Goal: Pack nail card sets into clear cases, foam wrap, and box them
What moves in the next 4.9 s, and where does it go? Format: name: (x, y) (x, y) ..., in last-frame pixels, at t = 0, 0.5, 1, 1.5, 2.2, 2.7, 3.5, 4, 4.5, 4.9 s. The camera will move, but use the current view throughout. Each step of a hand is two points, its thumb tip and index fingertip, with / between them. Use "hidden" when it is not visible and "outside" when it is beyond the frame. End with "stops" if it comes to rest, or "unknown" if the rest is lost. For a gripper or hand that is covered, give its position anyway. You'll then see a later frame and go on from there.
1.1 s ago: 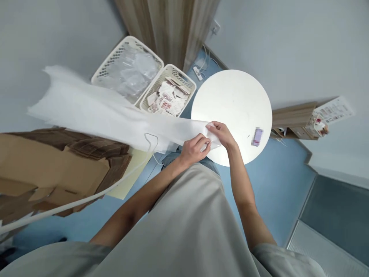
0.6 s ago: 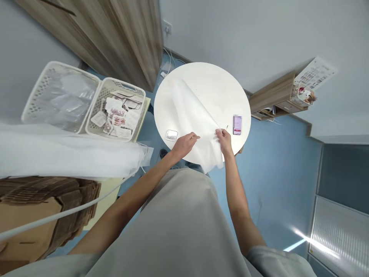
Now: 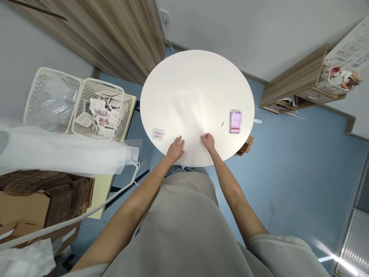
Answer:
white foam wrap sheet: (190, 123) (190, 122) (190, 119) (189, 117) (188, 117) (184, 112) (180, 112) (179, 112) (180, 111) (187, 114)
clear case with nail card: (158, 135) (157, 134) (168, 136) (186, 140) (187, 141) hidden hidden hidden hidden hidden
left hand: (183, 150)/(185, 141) (164, 141)/(164, 128) (171, 141)/(170, 131) (188, 146)/(188, 136) (184, 147)/(187, 137) (181, 146)/(183, 135) (181, 142)/(182, 144) (179, 143)/(179, 143) (183, 143)/(187, 141) (186, 152)/(188, 141)
right hand: (202, 136)/(204, 137) (205, 135)/(208, 134) (207, 147)/(207, 149) (204, 136)/(205, 137) (202, 145)/(202, 147) (183, 148)/(183, 149) (189, 142)/(190, 141) stops

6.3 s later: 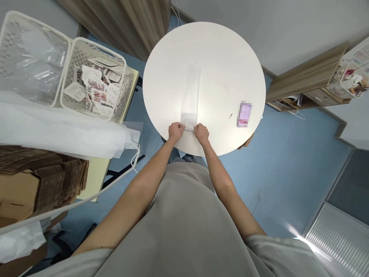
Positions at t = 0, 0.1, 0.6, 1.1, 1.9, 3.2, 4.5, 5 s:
white foam wrap sheet: (191, 99) (191, 98) (191, 100) (191, 113) (188, 107) (187, 115) (186, 125) (186, 123)
left hand: (184, 126)/(184, 127) (184, 126)/(183, 125) (186, 126)/(190, 120) (186, 142)/(189, 132) (185, 125)/(185, 118) (184, 128)/(182, 132) (185, 134)/(183, 133) (184, 128)/(181, 130)
right hand: (195, 126)/(195, 129) (195, 126)/(195, 128) (194, 128)/(190, 125) (191, 143)/(190, 135) (194, 125)/(193, 117) (192, 126)/(194, 126) (188, 135)/(188, 130) (191, 125)/(188, 122)

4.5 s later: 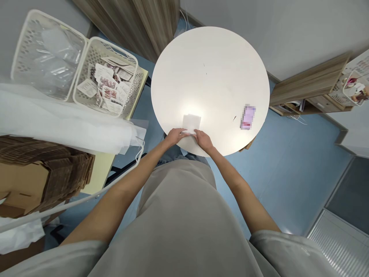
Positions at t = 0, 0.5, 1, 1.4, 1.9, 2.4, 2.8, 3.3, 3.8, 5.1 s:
white foam wrap sheet: (191, 125) (191, 123) (192, 127) (187, 125) (169, 115) stops
brown cardboard mailer box: (21, 189) (21, 189) (21, 189) (21, 189) (21, 189) (21, 189) (21, 189) (21, 189) outside outside
left hand: (190, 134)/(187, 133) (189, 128)/(185, 129) (187, 130)/(185, 127) (182, 126)/(182, 123) (162, 117)/(164, 113) (143, 131)/(144, 128) (120, 150)/(123, 147) (48, 181)/(46, 174) (46, 183)/(48, 178) outside
right hand: (192, 135)/(192, 130) (195, 125)/(193, 122) (193, 130)/(196, 131) (188, 128)/(192, 130) (171, 118)/(174, 119) (170, 138)/(171, 139) (156, 138)/(157, 138) (94, 156)/(102, 151) (48, 189)/(58, 182) outside

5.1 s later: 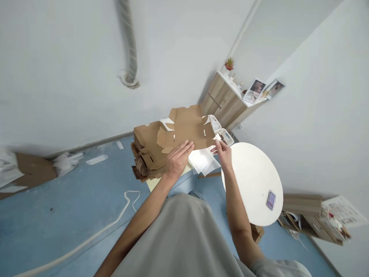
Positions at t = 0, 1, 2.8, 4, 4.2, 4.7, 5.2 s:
brown cardboard mailer box: (187, 131) (254, 177) (248, 184) (247, 184) (247, 184) (250, 185) (251, 183)
left hand: (188, 152)/(197, 145) (240, 186)/(244, 189) (235, 185)/(236, 183) stops
right hand: (213, 142)/(210, 144) (262, 190)/(258, 195) (241, 195)/(248, 186) (239, 195)/(247, 186) (241, 194)/(247, 186) (254, 204)/(253, 204) (251, 193)/(249, 195)

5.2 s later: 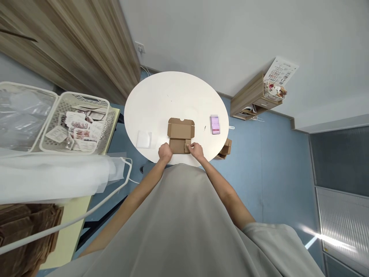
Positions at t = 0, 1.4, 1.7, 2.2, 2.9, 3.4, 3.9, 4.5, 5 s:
white foam wrap sheet: (144, 139) (146, 141) (146, 141) (156, 143) (186, 148) (184, 146) (185, 145) (187, 142) (187, 142)
left hand: (169, 150)/(169, 148) (144, 143)/(134, 141) (144, 143)/(138, 142) (153, 144)/(144, 141) (179, 149)/(172, 147) (175, 148)/(174, 148) (175, 146)/(175, 145) (173, 135)/(169, 127) (174, 135)/(175, 129)
right hand: (189, 145)/(190, 147) (192, 151)/(190, 157) (195, 153)/(193, 158) (194, 151)/(192, 155) (184, 148)/(186, 151) (185, 147)/(184, 150) (185, 145)/(184, 147) (190, 133)/(192, 131) (193, 136)/(193, 131)

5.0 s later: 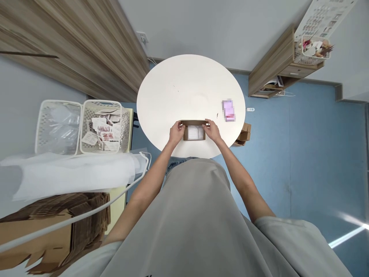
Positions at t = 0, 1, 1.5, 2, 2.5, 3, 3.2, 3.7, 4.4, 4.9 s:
brown cardboard mailer box: (194, 130) (197, 139) (197, 143) (197, 143) (197, 142) (197, 141) (197, 141) (196, 139) (196, 138) (198, 145)
left hand: (185, 127)/(184, 121) (187, 150)/(189, 144) (189, 149)/(189, 150) (190, 150)/(190, 152) (190, 148)/(189, 153) (191, 150)/(190, 149) (188, 146)/(188, 146) (186, 141)/(184, 136) (186, 144)/(184, 139) (189, 147)/(188, 146)
right hand: (204, 126)/(204, 120) (202, 149)/(206, 147) (209, 149)/(207, 153) (209, 149)/(207, 148) (209, 148)/(208, 151) (208, 147)/(206, 143) (209, 141)/(206, 140) (207, 137)/(206, 134) (206, 136)/(206, 134) (207, 141)/(207, 142)

